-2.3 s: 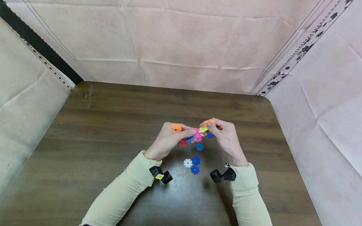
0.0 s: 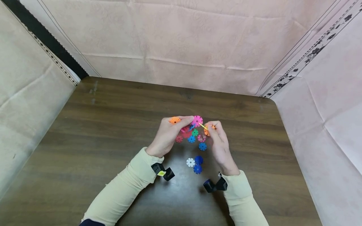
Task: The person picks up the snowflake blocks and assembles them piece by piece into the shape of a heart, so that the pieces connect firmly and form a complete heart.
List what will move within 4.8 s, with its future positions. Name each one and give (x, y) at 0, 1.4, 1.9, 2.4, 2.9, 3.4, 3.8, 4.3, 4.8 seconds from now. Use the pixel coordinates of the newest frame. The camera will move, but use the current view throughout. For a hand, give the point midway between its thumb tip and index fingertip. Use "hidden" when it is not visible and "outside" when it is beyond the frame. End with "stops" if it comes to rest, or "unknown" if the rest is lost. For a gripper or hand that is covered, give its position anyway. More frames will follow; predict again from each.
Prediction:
multicolored snowflake block chain: (186, 130) (187, 136) (185, 132) (185, 128) (187, 123) (189, 121) (192, 124) (184, 123) (183, 128)
joined orange and lime snowflake blocks: (207, 130) (204, 129) (199, 120) (197, 114) (195, 106) (193, 103) (193, 104) (190, 104) (195, 112)
light blue snowflake block: (203, 146) (203, 146) (203, 146) (202, 146) (187, 137) (181, 138) (184, 139) (171, 138) (166, 138)
left hand: (192, 119) (189, 121) (186, 117) (185, 114) (185, 105) (186, 108) (187, 110) (181, 105) (186, 109)
right hand: (206, 125) (206, 128) (198, 147) (201, 147) (187, 140) (178, 142) (180, 142) (186, 144) (190, 159)

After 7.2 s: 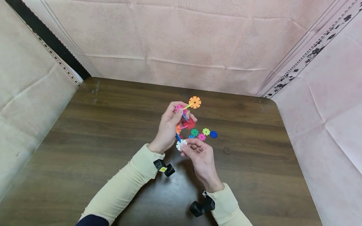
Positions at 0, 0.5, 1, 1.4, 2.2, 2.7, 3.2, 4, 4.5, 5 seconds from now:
multicolored snowflake block chain: (190, 124) (192, 121) (184, 119) (183, 120) (183, 126) (187, 129) (189, 129) (189, 125) (186, 125) (185, 125)
joined orange and lime snowflake blocks: (193, 103) (199, 101) (192, 99) (193, 101) (195, 109) (201, 114) (202, 115) (199, 109) (198, 108) (196, 108)
light blue snowflake block: (178, 137) (180, 135) (171, 130) (169, 131) (165, 134) (169, 137) (171, 138) (173, 133) (169, 133) (168, 134)
white snowflake block: (182, 145) (183, 141) (173, 138) (169, 138) (164, 141) (169, 144) (169, 144) (173, 141) (168, 141) (167, 141)
dark blue snowflake block: (197, 159) (197, 159) (197, 159) (198, 161) (201, 155) (180, 145) (179, 145) (179, 148) (174, 147) (174, 148)
left hand: (184, 108) (189, 106) (182, 104) (182, 104) (183, 111) (189, 114) (190, 115) (186, 111) (187, 109) (185, 108)
right hand: (181, 144) (184, 141) (191, 157) (195, 164) (197, 157) (182, 147) (181, 147) (178, 150) (198, 143) (224, 146)

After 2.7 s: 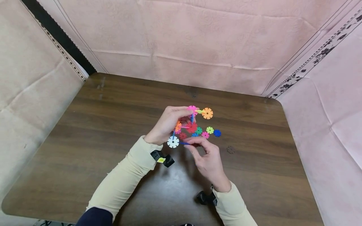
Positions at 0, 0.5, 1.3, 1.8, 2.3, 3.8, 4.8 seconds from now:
multicolored snowflake block chain: (192, 127) (193, 128) (193, 123) (190, 123) (189, 123) (191, 130) (191, 139)
joined orange and lime snowflake blocks: (206, 113) (207, 114) (203, 107) (203, 107) (201, 106) (203, 113) (208, 125)
light blue snowflake block: (174, 135) (175, 135) (177, 131) (174, 131) (173, 131) (174, 138) (170, 142)
white snowflake block: (173, 142) (174, 141) (177, 139) (172, 138) (171, 139) (172, 145) (167, 149)
dark blue snowflake block: (184, 143) (183, 143) (183, 145) (179, 145) (178, 146) (178, 152) (171, 159)
brown snowflake block: (231, 150) (231, 150) (231, 150) (231, 149) (230, 148) (214, 121) (216, 132)
left hand: (194, 113) (195, 113) (191, 109) (192, 107) (190, 106) (193, 112) (196, 123)
right hand: (186, 145) (185, 145) (182, 148) (201, 141) (227, 145) (212, 122) (212, 129)

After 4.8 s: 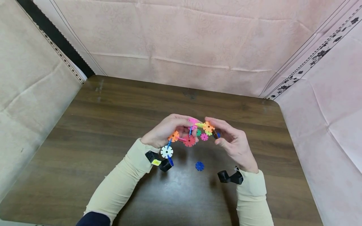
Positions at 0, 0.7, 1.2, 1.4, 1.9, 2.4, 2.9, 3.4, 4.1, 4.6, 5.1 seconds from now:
multicolored snowflake block chain: (189, 141) (188, 133) (187, 129) (188, 128) (187, 131) (188, 134) (188, 137) (186, 141) (181, 133) (179, 134) (182, 138)
joined orange and lime snowflake blocks: (206, 127) (202, 119) (195, 111) (194, 111) (189, 112) (191, 113) (191, 115) (191, 119) (181, 111) (180, 112) (185, 117)
light blue snowflake block: (169, 144) (170, 140) (174, 141) (175, 142) (177, 148) (179, 150) (178, 152) (176, 156) (173, 150) (171, 149) (172, 154)
white snowflake block: (166, 151) (169, 147) (175, 148) (177, 149) (180, 155) (182, 157) (181, 159) (180, 162) (178, 155) (176, 155) (177, 160)
dark blue snowflake block: (170, 161) (175, 154) (182, 153) (185, 153) (189, 157) (192, 159) (190, 161) (189, 165) (188, 156) (186, 155) (186, 162)
brown snowflake block: (214, 134) (210, 127) (204, 117) (204, 116) (199, 113) (201, 113) (202, 114) (199, 116) (190, 108) (189, 109) (194, 114)
dark blue snowflake block: (219, 134) (219, 134) (216, 135) (214, 134) (216, 123) (208, 117) (210, 116) (206, 117) (197, 107) (196, 108) (201, 113)
dark blue snowflake block: (200, 166) (200, 166) (200, 166) (200, 166) (200, 166) (200, 166) (200, 166) (200, 166) (200, 166) (201, 165) (213, 120)
left hand: (195, 125) (193, 116) (187, 111) (186, 111) (185, 110) (190, 110) (191, 113) (194, 115) (185, 106) (185, 107) (190, 112)
right hand: (210, 131) (215, 124) (216, 137) (214, 135) (212, 126) (207, 116) (210, 113) (206, 114) (195, 158) (198, 167) (213, 121)

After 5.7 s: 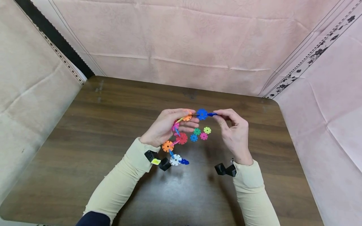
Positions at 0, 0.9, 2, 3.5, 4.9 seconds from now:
multicolored snowflake block chain: (182, 138) (183, 139) (181, 127) (168, 91) (169, 97)
joined orange and lime snowflake blocks: (186, 117) (186, 117) (186, 108) (180, 87) (172, 86)
light blue snowflake block: (171, 154) (172, 154) (171, 140) (151, 89) (162, 103)
white snowflake block: (176, 159) (177, 160) (176, 143) (147, 98) (164, 114)
dark blue snowflake block: (184, 162) (185, 161) (183, 144) (153, 109) (171, 122)
brown snowflake block: (195, 116) (195, 116) (195, 110) (186, 96) (180, 96)
dark blue snowflake block: (202, 114) (202, 116) (202, 112) (184, 104) (181, 102)
dark blue snowflake block: (212, 114) (211, 116) (211, 116) (186, 113) (186, 111)
pink snowflake block: (204, 136) (204, 136) (204, 136) (204, 136) (196, 121)
left hand: (191, 113) (191, 115) (185, 106) (183, 102) (180, 103)
right hand: (213, 115) (209, 117) (208, 118) (199, 121) (197, 123)

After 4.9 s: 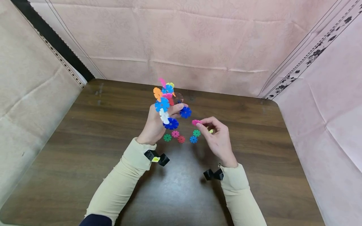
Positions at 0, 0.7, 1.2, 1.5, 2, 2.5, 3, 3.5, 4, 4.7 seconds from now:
multicolored snowflake block chain: (169, 99) (171, 100) (172, 99) (175, 96) (176, 97) (196, 85) (198, 84) (198, 89) (193, 94) (182, 84)
joined orange and lime snowflake blocks: (172, 88) (173, 88) (167, 93) (164, 96) (167, 106) (176, 93) (178, 92) (180, 87) (177, 93) (161, 84)
light blue snowflake block: (162, 105) (164, 105) (173, 101) (178, 95) (179, 86) (211, 73) (213, 73) (214, 85) (209, 89) (195, 78)
white snowflake block: (164, 116) (167, 116) (180, 110) (186, 103) (189, 88) (218, 77) (219, 77) (215, 90) (209, 92) (199, 84)
dark blue snowflake block: (171, 124) (175, 123) (187, 117) (192, 111) (197, 96) (220, 86) (221, 85) (213, 98) (206, 100) (200, 92)
brown snowflake block: (179, 97) (181, 99) (179, 103) (178, 106) (176, 110) (183, 101) (183, 100) (179, 97) (175, 103) (164, 94)
dark blue snowflake block: (180, 104) hidden hidden hidden (183, 112) (187, 108) (187, 107) (180, 104) (174, 108) (166, 101)
dark blue snowflake block: (186, 112) (188, 113) (190, 114) (190, 115) (192, 117) (195, 115) (193, 112) hidden hidden (171, 110)
pink snowflake block: (196, 122) (196, 122) (199, 120) (198, 119) (199, 118) (199, 119) (198, 119) (185, 115) (177, 113) (175, 115)
lime green snowflake block: (211, 131) (211, 131) (211, 131) (211, 131) (211, 131) (211, 131) (211, 131) (211, 131) (211, 132) (194, 125)
left hand: (180, 104) (182, 106) (180, 105) (182, 106) (186, 112) (191, 111) (195, 113) (186, 109) (180, 111) (174, 100)
right hand: (197, 124) (195, 125) (197, 123) (196, 121) (198, 120) (199, 120) (198, 122) (203, 130) (208, 131) (193, 125)

